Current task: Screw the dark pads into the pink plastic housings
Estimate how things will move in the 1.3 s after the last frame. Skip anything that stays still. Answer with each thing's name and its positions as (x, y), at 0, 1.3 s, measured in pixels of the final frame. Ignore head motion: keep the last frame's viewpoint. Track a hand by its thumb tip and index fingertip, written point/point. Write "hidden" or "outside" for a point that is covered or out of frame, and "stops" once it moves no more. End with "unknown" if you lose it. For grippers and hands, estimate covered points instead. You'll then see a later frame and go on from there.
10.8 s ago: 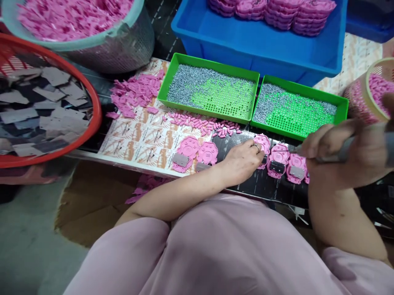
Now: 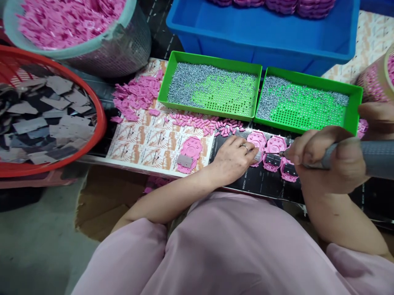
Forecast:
grey electric screwdriver: (360, 157) (384, 72)
right hand: (346, 146)/(320, 168) (370, 34)/(375, 42)

